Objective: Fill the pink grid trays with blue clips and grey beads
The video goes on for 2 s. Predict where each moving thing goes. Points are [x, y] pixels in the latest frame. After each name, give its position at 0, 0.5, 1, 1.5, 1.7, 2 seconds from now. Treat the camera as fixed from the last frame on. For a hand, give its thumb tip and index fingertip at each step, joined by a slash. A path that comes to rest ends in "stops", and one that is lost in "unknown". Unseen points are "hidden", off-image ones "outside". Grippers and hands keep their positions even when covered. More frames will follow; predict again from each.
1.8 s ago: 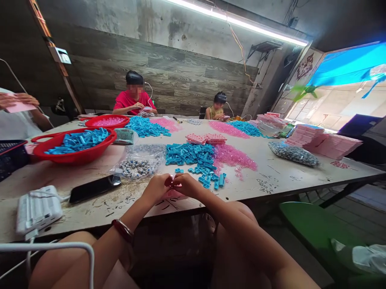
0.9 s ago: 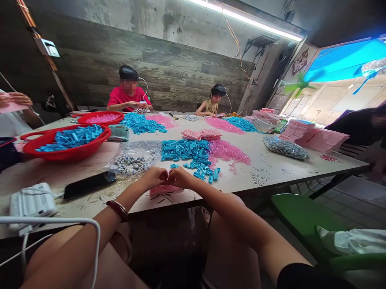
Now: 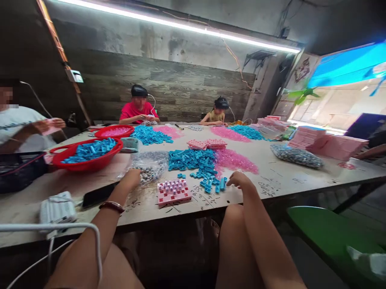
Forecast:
left hand: [138, 178]/[143, 175] [143, 178]/[149, 176] [145, 177]/[150, 175] [173, 190]/[180, 190] [178, 191]/[182, 191] [178, 191]/[182, 192]

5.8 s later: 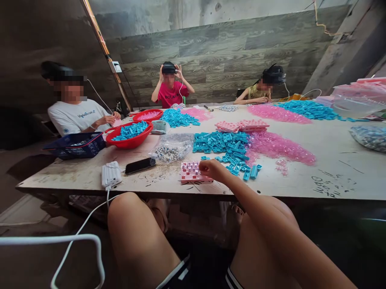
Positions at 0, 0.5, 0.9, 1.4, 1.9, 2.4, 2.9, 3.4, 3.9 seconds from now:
right hand: [204, 171]/[201, 172] [208, 165]/[206, 165] [213, 174]/[207, 173] [203, 171]/[201, 170] [201, 173]/[199, 174] [202, 173]/[200, 175] [201, 172]/[202, 176] [199, 169]/[198, 172] [200, 169]/[203, 162]

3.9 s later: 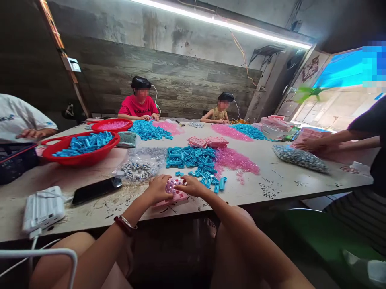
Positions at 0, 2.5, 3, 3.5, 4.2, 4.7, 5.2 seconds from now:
pink grid tray: [174, 192] [183, 182] [181, 189] [183, 193] [175, 192] stops
right hand: [174, 186]/[178, 179] [175, 193]/[175, 186] [176, 199]/[187, 196] [182, 186]/[190, 186] [218, 171]/[221, 171] [217, 177]/[218, 175] [208, 172]/[207, 168]

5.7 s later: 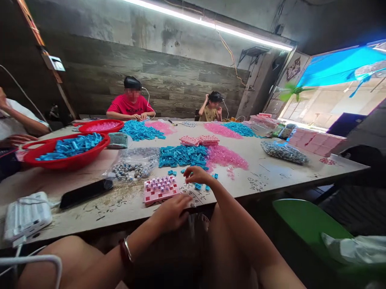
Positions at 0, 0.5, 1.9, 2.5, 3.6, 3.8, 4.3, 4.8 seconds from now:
left hand: [185, 208]/[193, 200] [188, 208]/[197, 207] [168, 184]/[170, 182] [169, 187]/[175, 182] [170, 185]/[173, 186] stops
right hand: [187, 183]/[184, 179] [194, 176]/[191, 174] [189, 184]/[186, 182] [188, 186]/[185, 185] stops

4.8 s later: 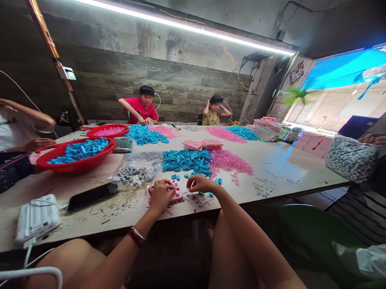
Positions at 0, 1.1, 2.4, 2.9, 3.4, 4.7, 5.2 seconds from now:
pink grid tray: [170, 193] [169, 193] [170, 194] [170, 183] [174, 190] [164, 195] [171, 186]
right hand: [191, 190]/[188, 189] [183, 188]/[183, 186] [175, 192]/[173, 191] [176, 190]/[177, 194] [178, 191]/[176, 191] [190, 183]/[187, 180] [173, 188]/[175, 171]

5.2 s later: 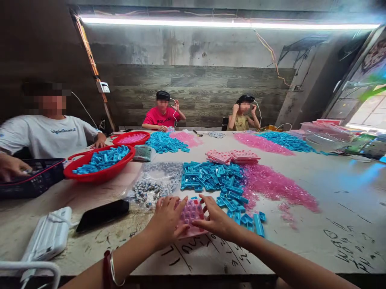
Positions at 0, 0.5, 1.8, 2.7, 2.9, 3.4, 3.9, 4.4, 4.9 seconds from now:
pink grid tray: [191, 217] [201, 201] [185, 216] [191, 214] [187, 215] [192, 212] [200, 241] [189, 230] [189, 230]
left hand: [187, 225]/[188, 200] [196, 214]/[196, 187] [182, 226]/[181, 204] [184, 237]/[193, 200] [177, 199]/[174, 194] [188, 227]/[191, 195] [190, 263]/[198, 226] [153, 194]/[159, 194] [157, 197]/[160, 198]
right hand: [194, 222]/[196, 194] [202, 212]/[199, 211] [190, 232]/[195, 228] [233, 194]/[229, 190] [257, 204]/[248, 196] [253, 204]/[249, 200] [246, 199]/[238, 195] [207, 224]/[197, 229] [207, 241]/[194, 247]

